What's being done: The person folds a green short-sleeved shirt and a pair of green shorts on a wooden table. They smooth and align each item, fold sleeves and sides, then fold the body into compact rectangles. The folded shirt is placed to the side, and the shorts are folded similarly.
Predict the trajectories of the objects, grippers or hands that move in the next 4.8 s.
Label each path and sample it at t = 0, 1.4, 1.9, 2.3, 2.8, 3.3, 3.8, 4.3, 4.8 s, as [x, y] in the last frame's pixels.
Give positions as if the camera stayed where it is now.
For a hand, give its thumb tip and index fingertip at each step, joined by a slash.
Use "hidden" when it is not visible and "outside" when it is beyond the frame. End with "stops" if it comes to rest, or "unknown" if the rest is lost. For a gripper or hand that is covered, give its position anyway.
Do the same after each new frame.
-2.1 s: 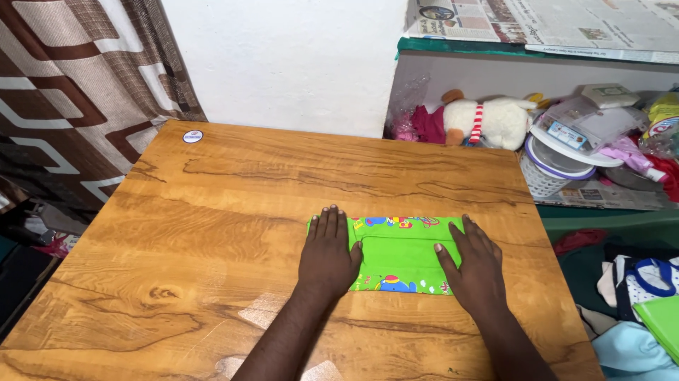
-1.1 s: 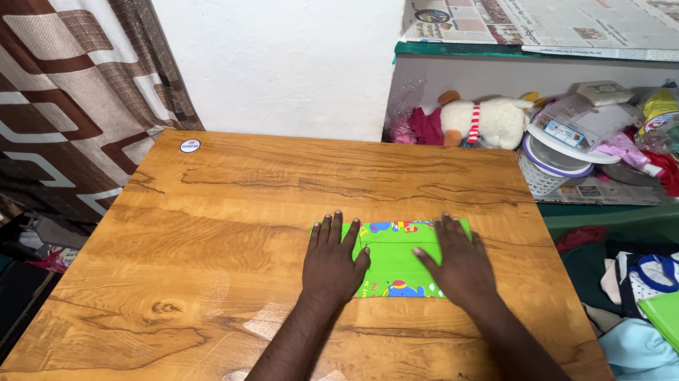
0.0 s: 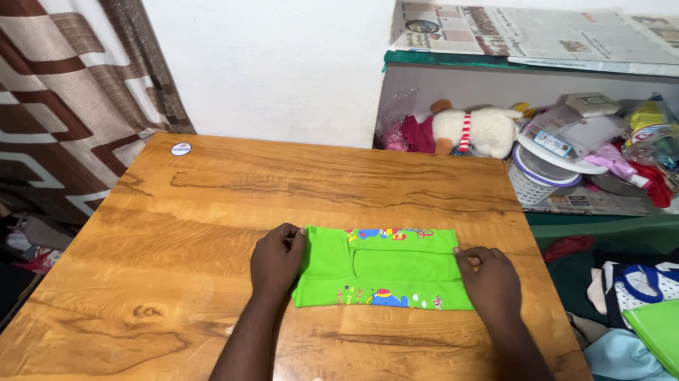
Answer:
green printed shirt: [382, 269] [384, 266] [381, 267] [381, 266] [382, 266] [383, 266] [393, 271] [354, 261] [364, 263]
left hand: [303, 230]/[300, 235] [305, 232]/[300, 240] [303, 232]/[300, 241] [303, 232]/[300, 240] [304, 233]/[301, 241] [303, 234]/[300, 238] [364, 284]/[359, 257] [343, 236]/[373, 237] [351, 258]/[343, 226]
right hand: [456, 253]/[466, 258] [448, 275]/[462, 233] [448, 286]/[472, 252] [444, 289]/[465, 250] [444, 283]/[465, 244] [447, 284]/[452, 245] [430, 278]/[440, 222] [341, 272]/[354, 219] [378, 306]/[411, 244]

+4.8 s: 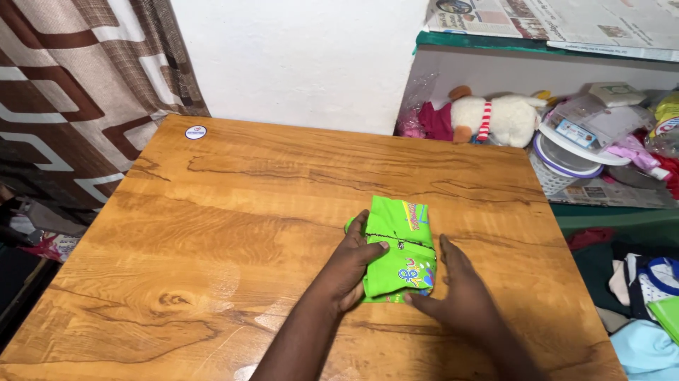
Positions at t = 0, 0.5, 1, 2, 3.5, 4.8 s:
green printed shirt: [397, 250] [389, 264] [386, 255] [396, 270] [404, 264] [397, 264]
left hand: [387, 245]/[373, 212] [360, 238]/[346, 209] [412, 321]/[407, 239] [388, 241]/[396, 215] [392, 310]/[407, 253] [415, 275]/[381, 225]
right hand: [411, 293]/[443, 231] [418, 287]/[427, 244] [419, 284]/[428, 244] [432, 292]/[419, 252] [429, 294]/[425, 277] [447, 314]/[439, 300]

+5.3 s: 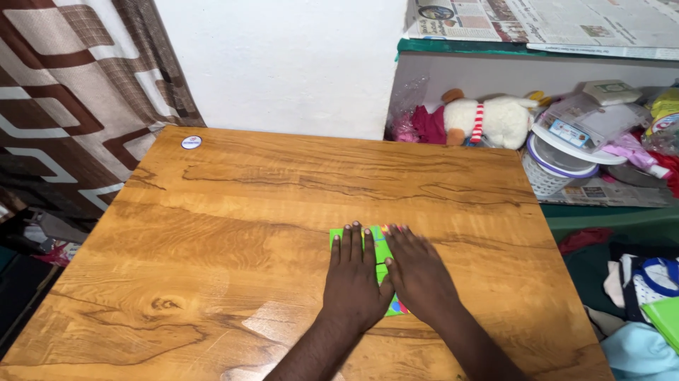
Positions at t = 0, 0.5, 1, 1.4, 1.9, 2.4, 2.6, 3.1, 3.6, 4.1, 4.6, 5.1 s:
green printed shirt: [376, 268] [381, 270] [380, 276] [382, 274] [390, 273] [384, 274] [383, 269] [380, 272] [392, 292] [389, 291] stops
left hand: [391, 274]/[365, 231] [383, 272]/[357, 233] [379, 282]/[344, 236] [384, 281]/[348, 233] [372, 324]/[378, 261] [308, 284]/[319, 246] [309, 283]/[325, 258] [307, 274]/[315, 247] [332, 279]/[325, 243] [342, 250]/[337, 231] [343, 254]/[350, 237] [356, 252]/[360, 236]
right hand: [390, 260]/[394, 230] [388, 269]/[404, 234] [391, 274]/[411, 238] [394, 273]/[414, 239] [460, 248]/[448, 239] [361, 333]/[363, 271] [356, 317]/[350, 267] [396, 249]/[380, 247] [448, 259]/[443, 253] [420, 276]/[421, 251] [427, 275]/[429, 248] [373, 296]/[374, 270]

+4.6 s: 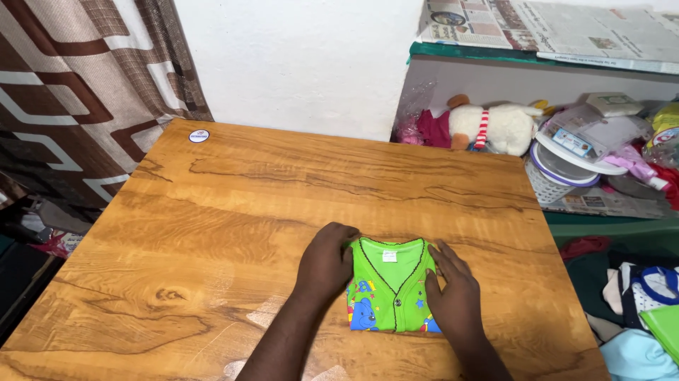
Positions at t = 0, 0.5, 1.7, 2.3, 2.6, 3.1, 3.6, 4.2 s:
left hand: [349, 250]/[356, 233] [362, 248]/[367, 232] [342, 241]/[348, 231] [357, 243]/[357, 240] [353, 244]/[345, 234] [347, 235]/[344, 230] [346, 254]/[346, 241] [385, 278]/[358, 242]
right hand: [430, 272]/[433, 246] [379, 291]/[381, 265] [365, 258]/[370, 249] [367, 260]/[375, 223] [359, 272]/[366, 226] [350, 289]/[352, 260] [359, 295]/[352, 244] [408, 257]/[414, 235]

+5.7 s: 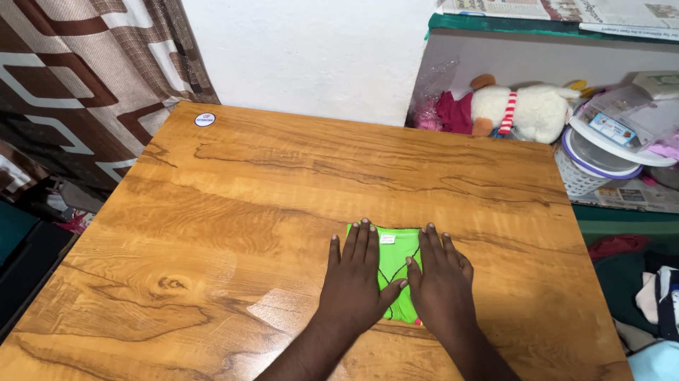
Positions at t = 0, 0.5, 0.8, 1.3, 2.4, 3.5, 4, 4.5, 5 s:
green printed shirt: [393, 274] [405, 284] [410, 298] [412, 312] [410, 295] [393, 282] [377, 286] [336, 260] [223, 190]
left hand: [403, 283]/[369, 233] [409, 330]/[385, 291] [404, 332]/[389, 325] [397, 327]/[391, 324] [404, 275]/[381, 233] [402, 275]/[382, 238] [411, 294]/[392, 257] [364, 275]/[361, 235] [259, 209]/[251, 177]
right hand: [410, 264]/[424, 236] [416, 264]/[428, 236] [416, 265]/[429, 237] [416, 266]/[429, 237] [409, 275]/[418, 237] [407, 277]/[398, 245] [462, 263]/[461, 249] [459, 260]/[462, 247] [449, 262]/[454, 249]

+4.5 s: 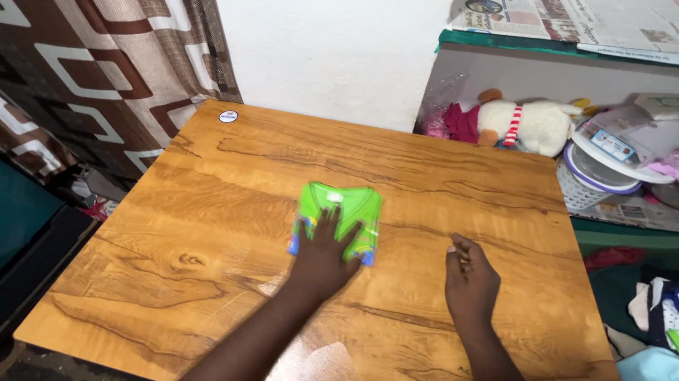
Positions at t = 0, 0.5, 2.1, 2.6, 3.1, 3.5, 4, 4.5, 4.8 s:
green printed shirt: [337, 223] [240, 163] [237, 110] stops
green shorts: [674, 339] [674, 339] [674, 339] outside [620, 324] [469, 251] [425, 214] [435, 213] [429, 230]
left hand: [362, 259]/[361, 221] [267, 193]/[262, 163] [410, 249]/[396, 211] [429, 261]/[411, 225] [432, 264]/[414, 233] [388, 209]/[419, 207] [394, 225]/[407, 202] [392, 221]/[401, 196] [389, 230]/[394, 208]
right hand: [451, 248]/[455, 237] [442, 251]/[448, 240] [535, 252]/[549, 244] [678, 363]/outside unknown

